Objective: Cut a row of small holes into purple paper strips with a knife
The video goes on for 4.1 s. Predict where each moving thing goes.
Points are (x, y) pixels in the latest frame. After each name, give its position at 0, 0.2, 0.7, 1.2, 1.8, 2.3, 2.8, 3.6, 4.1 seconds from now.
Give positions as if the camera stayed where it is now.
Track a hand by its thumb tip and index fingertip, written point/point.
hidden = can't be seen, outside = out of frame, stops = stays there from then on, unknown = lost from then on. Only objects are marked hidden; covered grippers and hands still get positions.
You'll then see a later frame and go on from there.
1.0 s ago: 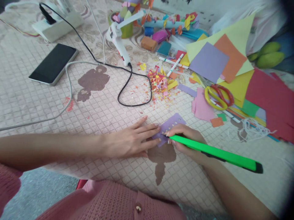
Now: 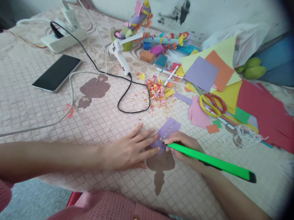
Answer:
green utility knife: (210, 161) (210, 161) (212, 166) (214, 167) (214, 168) stops
left hand: (146, 166)/(160, 150) (151, 154)/(158, 144) (156, 149)/(178, 132) (156, 149)/(175, 133) (156, 148)/(178, 132) (156, 149)/(175, 133) (157, 151)/(176, 133) (160, 153)/(174, 138) (159, 152)/(171, 137)

